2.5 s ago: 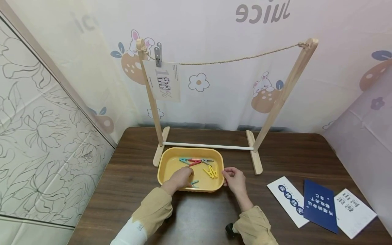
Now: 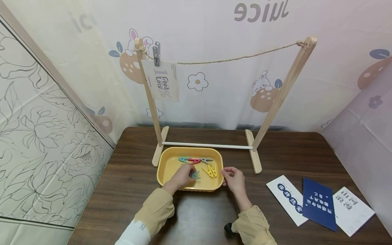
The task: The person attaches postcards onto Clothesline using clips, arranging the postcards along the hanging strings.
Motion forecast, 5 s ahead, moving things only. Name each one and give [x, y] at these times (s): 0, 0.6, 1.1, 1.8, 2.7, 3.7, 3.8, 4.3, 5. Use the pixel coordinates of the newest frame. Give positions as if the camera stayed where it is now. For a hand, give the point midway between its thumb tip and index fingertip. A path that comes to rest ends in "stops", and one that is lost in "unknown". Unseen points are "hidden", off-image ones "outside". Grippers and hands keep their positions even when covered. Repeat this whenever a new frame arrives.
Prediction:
left hand: [201, 178] [202, 172] [201, 170] [202, 169] [200, 169] [198, 172] stops
right hand: [229, 171] [229, 171] [229, 171] [229, 172] [231, 172] [266, 183] [268, 183] [291, 188] [319, 194]

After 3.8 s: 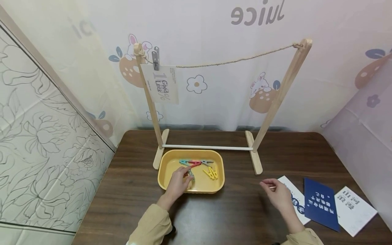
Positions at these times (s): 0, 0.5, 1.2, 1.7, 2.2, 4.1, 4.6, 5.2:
dark blue postcard: [321, 204] [321, 204] [321, 204] [319, 202] [320, 202] hidden hidden [309, 194]
right hand: [269, 184] [292, 188] [320, 194] [335, 202] [341, 209] unknown

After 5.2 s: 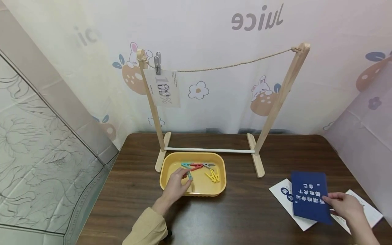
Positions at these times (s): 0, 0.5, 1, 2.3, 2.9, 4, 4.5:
teal clothespin: [190, 176] [190, 175] [191, 172] [190, 150] [189, 132] [188, 103] [189, 92]
dark blue postcard: [311, 197] [297, 189] [278, 178] [231, 163] [220, 151] [209, 129] [207, 121]
left hand: [198, 176] [199, 176] [200, 172] [200, 150] [198, 131] [196, 100] [198, 89]
right hand: [332, 200] [319, 191] [301, 182] [252, 166] [240, 153] [229, 131] [226, 123]

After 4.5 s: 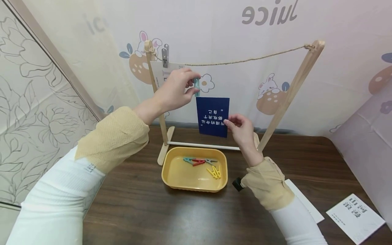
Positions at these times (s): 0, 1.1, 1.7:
teal clothespin: [197, 87] [198, 71] [200, 63]
dark blue postcard: [213, 117] [207, 103] [205, 94]
left hand: [206, 85] [207, 66] [208, 58]
right hand: [232, 121] [226, 106] [225, 98]

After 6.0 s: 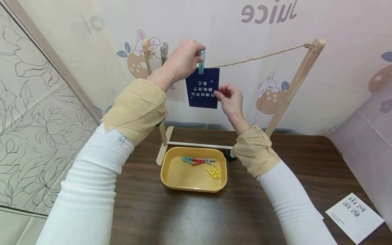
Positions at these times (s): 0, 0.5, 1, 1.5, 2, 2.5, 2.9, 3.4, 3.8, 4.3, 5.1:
left hand: [210, 58] [211, 57] [211, 54] [206, 49] [202, 58] [202, 79] [206, 100] [205, 121] [203, 136] [202, 151] [199, 159]
right hand: [222, 91] [222, 91] [224, 90] [232, 94] [234, 108] [235, 123] [236, 132] [235, 144] [233, 151] [232, 159] [231, 163]

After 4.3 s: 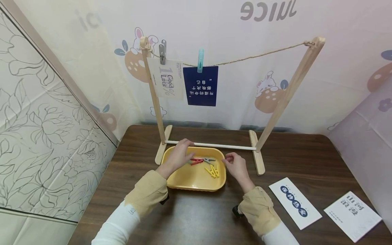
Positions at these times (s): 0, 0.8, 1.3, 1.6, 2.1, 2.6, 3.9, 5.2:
left hand: [201, 150] [197, 159] [198, 162] [198, 164] [198, 164] [200, 165] [199, 166] [205, 167]

